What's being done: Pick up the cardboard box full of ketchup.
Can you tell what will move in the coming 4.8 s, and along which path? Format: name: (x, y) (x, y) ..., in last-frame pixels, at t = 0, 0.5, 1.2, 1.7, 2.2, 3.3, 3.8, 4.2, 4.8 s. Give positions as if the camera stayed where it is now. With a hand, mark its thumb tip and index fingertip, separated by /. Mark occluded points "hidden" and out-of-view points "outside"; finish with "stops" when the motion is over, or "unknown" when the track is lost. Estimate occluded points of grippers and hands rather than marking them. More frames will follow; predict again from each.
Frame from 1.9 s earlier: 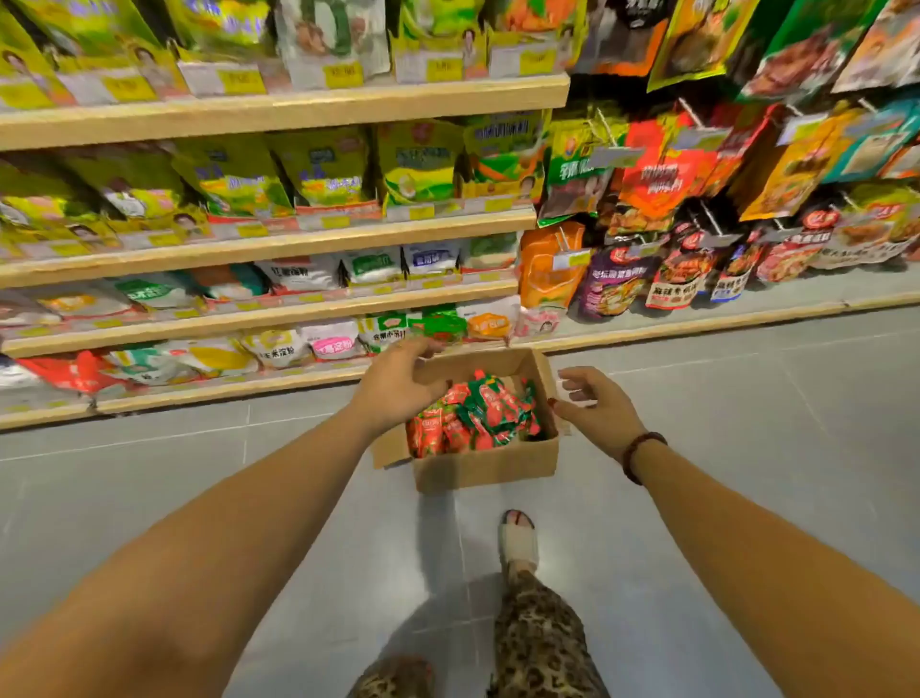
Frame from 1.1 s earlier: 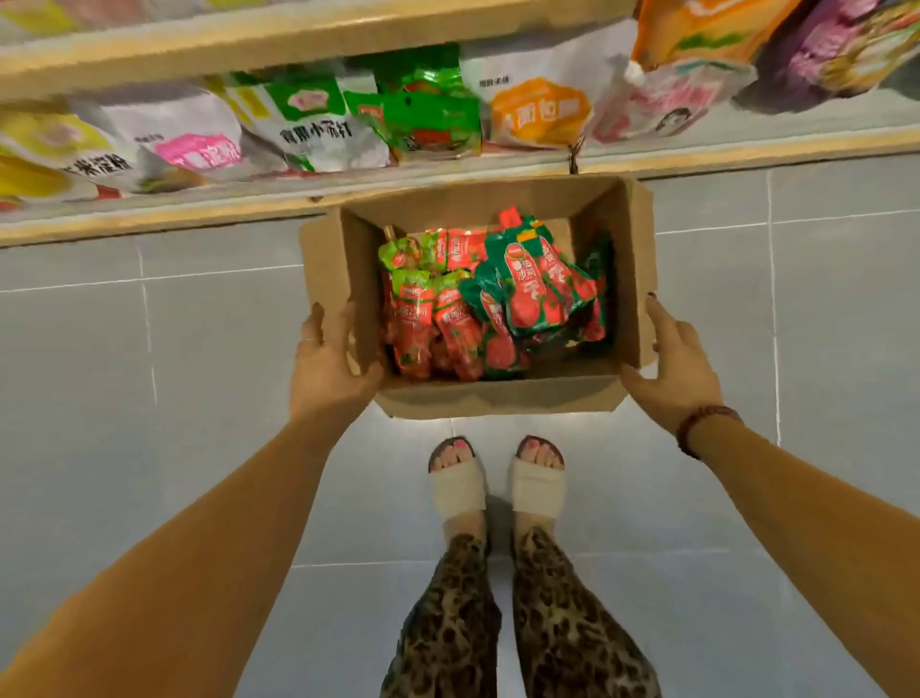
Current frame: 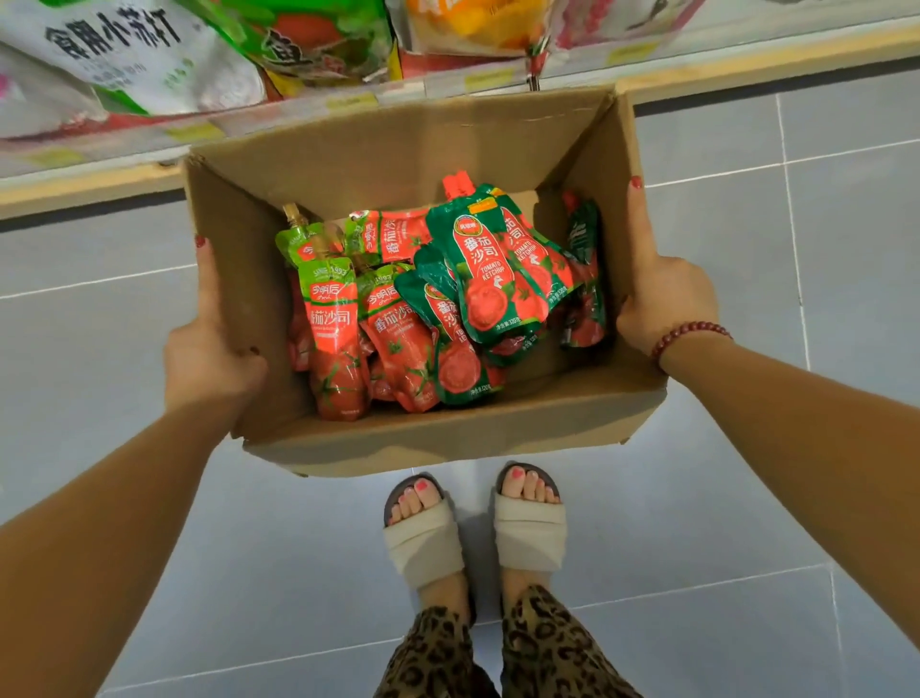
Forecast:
open cardboard box: (431, 285) (412, 343) hidden hidden hidden hidden outside outside outside
left hand: (247, 348)/(195, 238) (44, 462)/outside unknown
right hand: (617, 307)/(641, 188) (706, 338)/(738, 88) unknown

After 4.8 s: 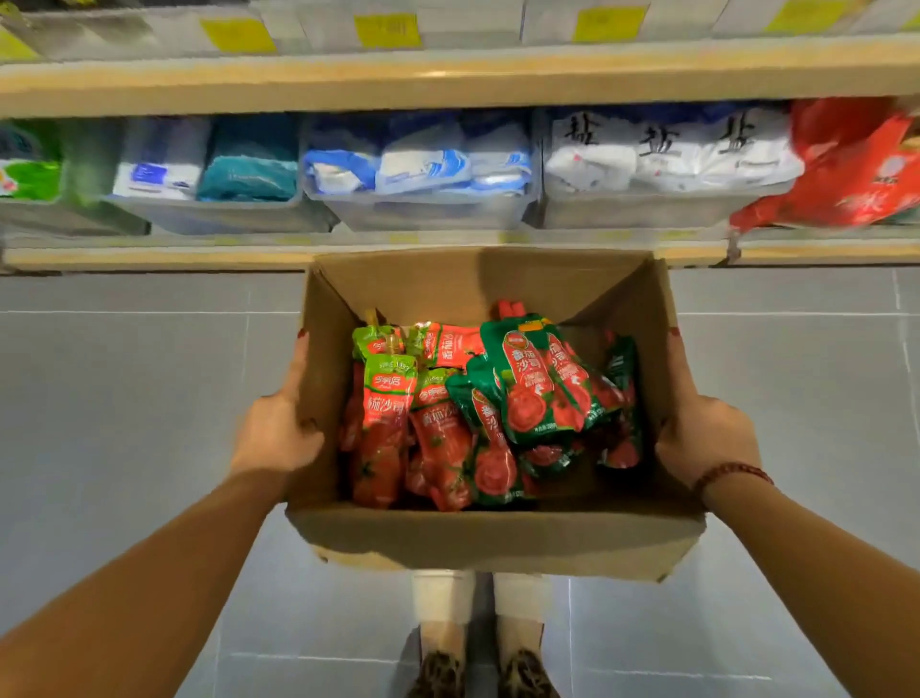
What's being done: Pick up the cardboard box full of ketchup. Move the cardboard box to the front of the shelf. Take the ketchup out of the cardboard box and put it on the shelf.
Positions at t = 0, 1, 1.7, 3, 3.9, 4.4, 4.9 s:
open cardboard box: (492, 412) (479, 394) (468, 400) stops
green ketchup pouch with red cap: (528, 377) (528, 377) (528, 377) (517, 357) (601, 188) (697, 73) outside
left hand: (313, 424)/(296, 328) (343, 422)/(330, 356) (507, 406)/(489, 357) (524, 411)/(519, 338) (596, 301)/(633, 186) (605, 80)/outside outside
right hand: (651, 427)/(680, 329) (624, 421)/(632, 353) (593, 395)/(622, 327) (589, 378)/(628, 324) (568, 335)/(655, 192) (604, 220)/(755, 65) outside

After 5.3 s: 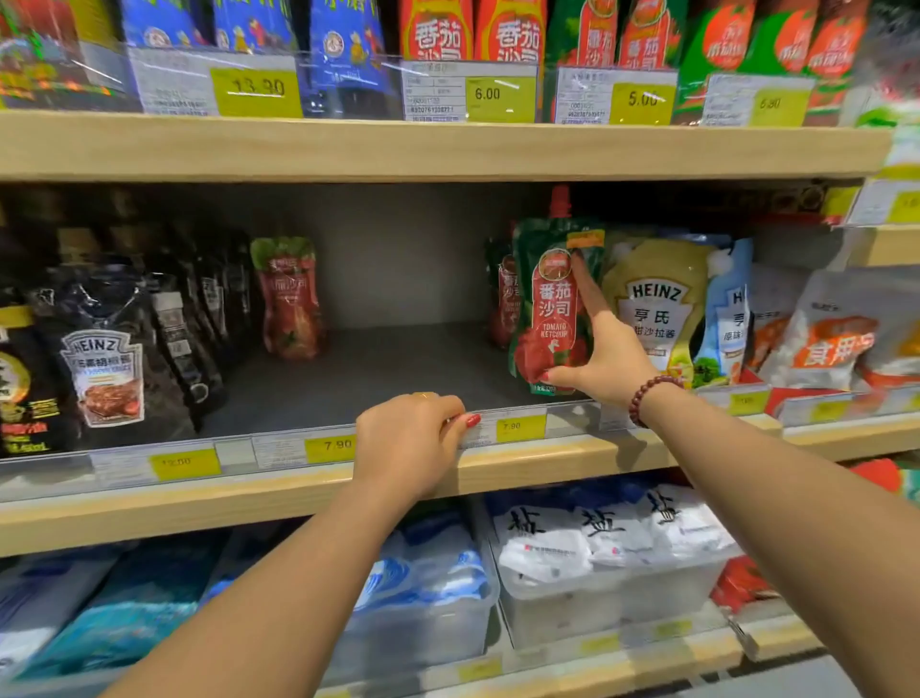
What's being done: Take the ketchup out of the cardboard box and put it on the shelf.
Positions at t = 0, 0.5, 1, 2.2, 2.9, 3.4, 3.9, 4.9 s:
green ketchup pouch with red cap: (555, 302) (548, 323) (543, 321) (522, 299) (528, 312) stops
left hand: (472, 402)/(457, 412) (475, 407)/(459, 419) (474, 423)/(457, 431) (469, 413)/(454, 432) (512, 503)/(520, 479) outside outside outside
right hand: (538, 376)/(565, 322) (538, 395)/(559, 354) (530, 369)/(553, 315) (506, 331)/(540, 249) (597, 599)/(602, 526) outside outside outside

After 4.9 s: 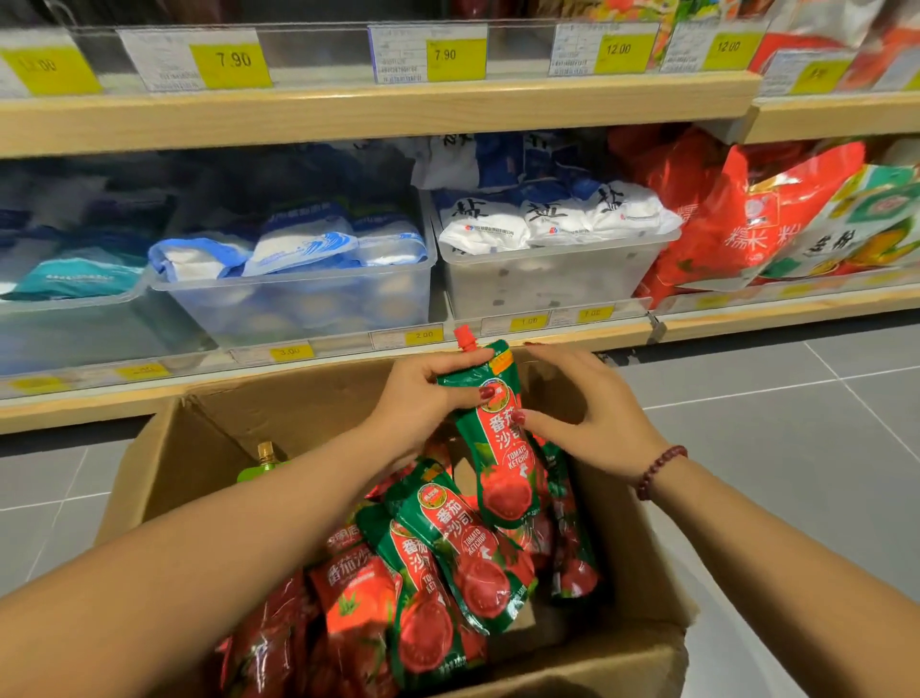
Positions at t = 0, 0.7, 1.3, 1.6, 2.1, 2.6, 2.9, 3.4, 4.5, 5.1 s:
green ketchup pouch with red cap: (497, 435) (472, 58) outside outside outside outside outside outside outside outside
left hand: (490, 395)/(494, 352) (431, 32)/outside (410, 56)/(409, 12) (415, 50)/(406, 12) (408, 49)/(407, 13) (410, 54)/(408, 14) (414, 50)/(405, 12) (416, 50)/(409, 15) (415, 141)/(436, 92) (466, 470)/(447, 426)
right hand: (514, 409)/(524, 334) (456, 194)/outside outside outside outside (470, 3)/outside outside outside (508, 157)/(525, 93) (539, 422)/(556, 342)

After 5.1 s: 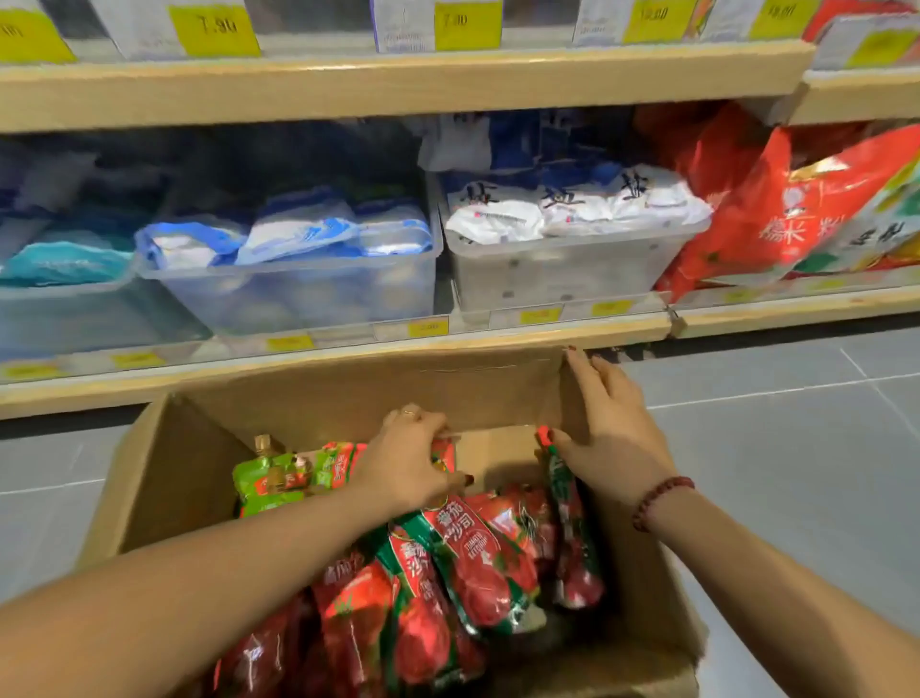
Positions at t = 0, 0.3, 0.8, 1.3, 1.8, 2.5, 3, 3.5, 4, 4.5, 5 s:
green ketchup pouch with red cap: (474, 554) (472, 548) (485, 545) (492, 492) (475, 316) outside outside outside outside outside outside
left hand: (470, 476)/(451, 427) (459, 514)/(430, 448) (464, 501)/(470, 465) (498, 424)/(525, 385) (500, 220)/(505, 133) outside outside outside/(367, 16) outside/(342, 47) outside/(339, 40) outside/(334, 38)
right hand: (548, 429)/(570, 344) (549, 433)/(576, 342) (569, 440)/(574, 341) (552, 417)/(538, 359) (488, 346)/(496, 304) outside outside outside outside outside outside

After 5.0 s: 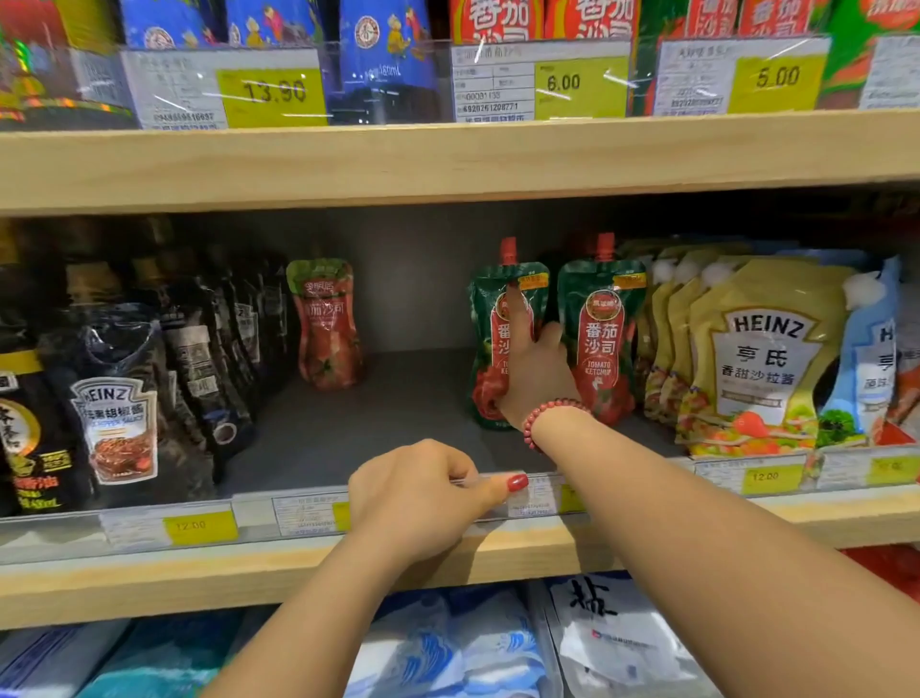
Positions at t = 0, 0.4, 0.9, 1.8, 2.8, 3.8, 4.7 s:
green ketchup pouch with red cap: (507, 343) (499, 335) (498, 334) (530, 400) stops
left hand: (522, 469)/(459, 488) (521, 469)/(457, 490) (520, 467)/(464, 492) outside outside outside outside/(602, 638)
right hand: (510, 395)/(514, 287) (505, 385)/(506, 281) (513, 387)/(519, 286) outside outside outside outside/(632, 643)

